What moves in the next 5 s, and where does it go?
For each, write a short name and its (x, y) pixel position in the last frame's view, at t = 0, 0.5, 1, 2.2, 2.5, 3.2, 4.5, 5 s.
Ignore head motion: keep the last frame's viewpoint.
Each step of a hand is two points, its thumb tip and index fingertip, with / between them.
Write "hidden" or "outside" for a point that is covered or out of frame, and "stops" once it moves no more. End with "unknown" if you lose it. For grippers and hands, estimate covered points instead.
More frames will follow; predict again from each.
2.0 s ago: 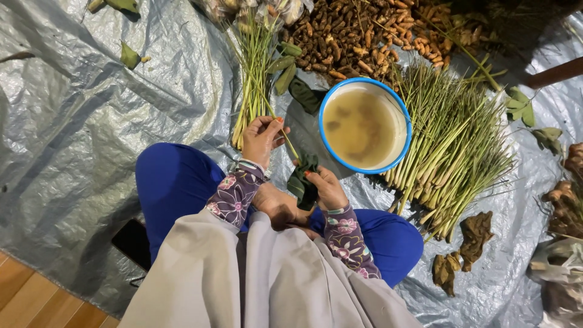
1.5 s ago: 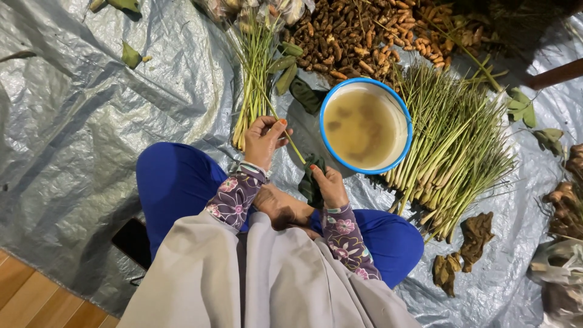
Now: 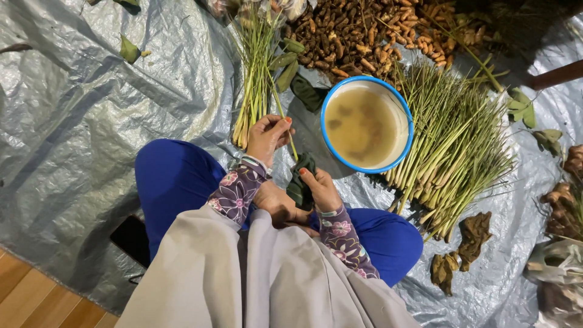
dark green cloth: (301, 180) (304, 183) (316, 182) (329, 151) (341, 148) (370, 147) (420, 160) (356, 178)
thin lemongrass stalk: (280, 108) (293, 109) (289, 111) (352, 124) (351, 142) (343, 157) (256, 105) (257, 96)
left hand: (291, 119)/(284, 122) (300, 133)/(297, 121) (291, 125)/(287, 114) (309, 173)/(314, 164) (303, 181)/(307, 175) (273, 183)/(278, 179) (257, 159)/(259, 153) (262, 109)/(259, 105)
right hand: (302, 170)/(301, 177) (306, 171)/(302, 177) (322, 169)/(317, 172) (333, 140)/(334, 138) (349, 139)/(350, 138) (381, 138)/(383, 136) (447, 156)/(440, 145) (373, 169)/(365, 162)

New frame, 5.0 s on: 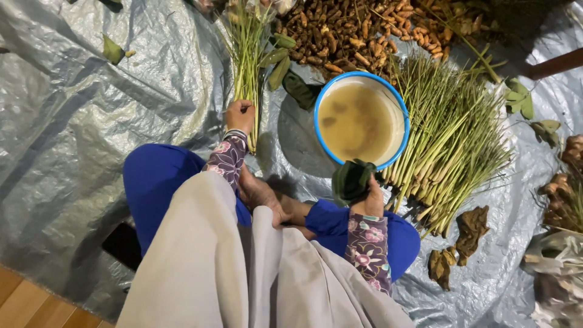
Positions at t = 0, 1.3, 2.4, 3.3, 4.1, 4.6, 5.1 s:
dark green cloth: (353, 180) (444, 189) (396, 166) (424, 199) (417, 170) (468, 183) (447, 168)
left hand: (255, 109)/(252, 105) (309, 177)/(308, 168) (304, 183)/(303, 174) (311, 185)/(314, 175) (325, 191)/(330, 182) (312, 180)/(315, 171) (309, 180)/(312, 172)
right hand: (370, 171)/(361, 163) (477, 187)/(461, 180) (396, 165)/(402, 171) (434, 188)/(419, 180) (411, 169)/(412, 171) (461, 181)/(461, 185) (436, 170)/(442, 175)

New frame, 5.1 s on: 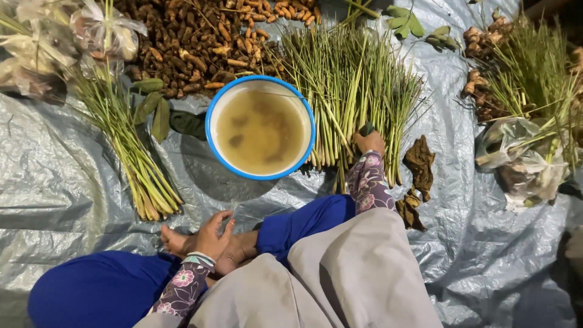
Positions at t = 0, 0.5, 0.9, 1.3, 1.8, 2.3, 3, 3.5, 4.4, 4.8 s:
dark green cloth: (365, 131) (359, 160) (325, 213) (235, 257) (200, 283) (165, 247) (158, 254) (173, 243) (177, 235) (185, 225)
lemongrass stalk with forked leaves: hidden hidden (349, 137) (212, 177) (142, 184) (124, 180) (111, 189) (146, 178) (173, 182) (186, 184)
left hand: (232, 222)/(232, 212) (229, 231)/(229, 221) (210, 250)/(211, 237) (202, 262)/(207, 249) (182, 256)/(184, 249) (183, 255)/(183, 245) (158, 262)/(158, 258) (166, 267)/(168, 262) (189, 276)/(190, 267) (196, 272)/(196, 265)
right hand: (356, 138)/(365, 139) (349, 142)/(364, 149) (321, 197)/(327, 191) (220, 252)/(225, 246) (188, 279)/(189, 261) (156, 238)/(187, 199) (165, 253)/(156, 244) (179, 240)/(175, 236) (176, 226)/(174, 223) (189, 215)/(185, 214)

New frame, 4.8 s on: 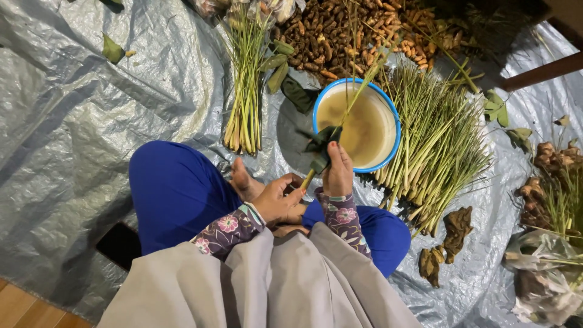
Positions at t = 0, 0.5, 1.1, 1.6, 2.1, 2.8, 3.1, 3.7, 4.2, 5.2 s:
dark green cloth: (322, 148) (305, 162) (320, 155) (345, 136) (317, 164) (329, 157) (340, 147) (373, 137) (310, 167) (338, 150)
lemongrass stalk with forked leaves: (344, 117) (336, 96) (345, 111) (353, 130) (340, 103) (362, 112) (360, 120) (350, 127) (352, 112) (361, 125)
left hand: (304, 189)/(306, 184) (301, 167)/(310, 160) (304, 183)/(312, 179) (301, 201)/(309, 197) (295, 169)/(303, 163) (306, 185)/(310, 178) (306, 192)/(311, 185) (295, 181)/(302, 178) (299, 170)/(304, 172) (299, 195)/(303, 186)
right hand: (332, 142)/(326, 140) (315, 163)/(312, 157) (323, 153)/(319, 145) (355, 138)/(349, 132) (326, 162)/(320, 157) (328, 155)/(321, 156) (342, 145)/(336, 143) (387, 138)/(376, 123) (311, 167)/(303, 154) (341, 146)/(330, 147)

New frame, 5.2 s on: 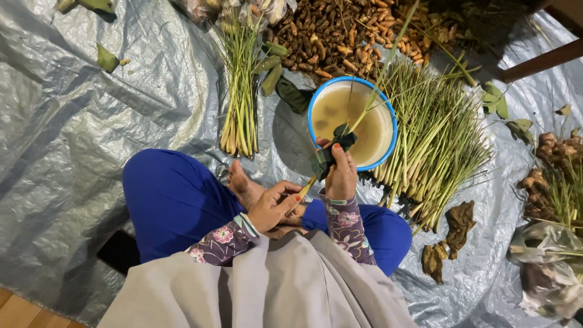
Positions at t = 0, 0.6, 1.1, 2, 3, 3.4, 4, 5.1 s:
dark green cloth: (333, 149) (316, 156) (306, 158) (317, 153) (331, 147) (335, 145) (346, 141) (368, 135)
lemongrass stalk with forked leaves: (355, 123) (348, 116) (338, 116) (340, 140) (343, 145) (339, 149) (337, 153) (342, 155)
left hand: (297, 195)/(300, 187) (303, 174)/(303, 176) (300, 172)/(298, 179) (300, 183)/(304, 181) (294, 189)/(300, 187) (292, 193)/(297, 192) (282, 198)/(288, 197) (273, 199)/(281, 197)
right hand: (336, 145)/(326, 147) (315, 156)/(308, 151) (309, 161)/(317, 160) (329, 149)/(328, 145) (345, 142)/(345, 142) (349, 144)/(349, 143) (359, 140)/(360, 139) (378, 140)/(380, 135)

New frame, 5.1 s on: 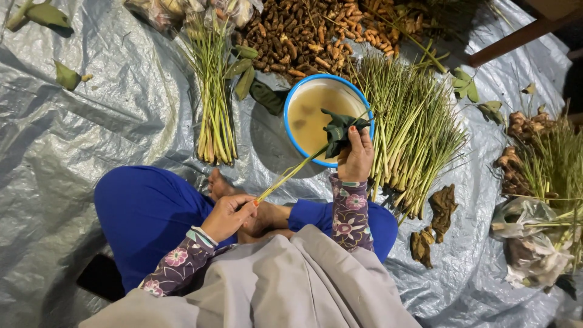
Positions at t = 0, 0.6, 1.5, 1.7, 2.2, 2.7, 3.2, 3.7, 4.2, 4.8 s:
dark green cloth: (343, 130) (357, 125) (367, 121) (367, 118) (404, 124) (286, 166) (279, 170) (300, 158) (311, 156) (325, 150)
lemongrass stalk with forked leaves: (319, 153) (316, 156) (314, 159) (303, 157) (283, 139) (304, 126) (306, 135) (314, 143) (318, 147) (319, 156)
left hand: (253, 204)/(262, 201) (248, 207)/(255, 203) (246, 206)/(254, 201) (244, 203)/(251, 198) (235, 191)/(242, 187) (270, 171)/(274, 174) (268, 176)/(274, 182) (277, 189)/(281, 188) (275, 193)/(281, 194) (274, 198)/(278, 200)
right hand: (353, 134)/(355, 130) (366, 126)/(369, 121) (379, 120)/(382, 120) (379, 119)/(383, 113) (413, 131)/(421, 118) (304, 163)/(298, 153) (283, 167)/(282, 159) (310, 153)/(308, 150) (322, 146)/(317, 143) (335, 138)/(330, 138)

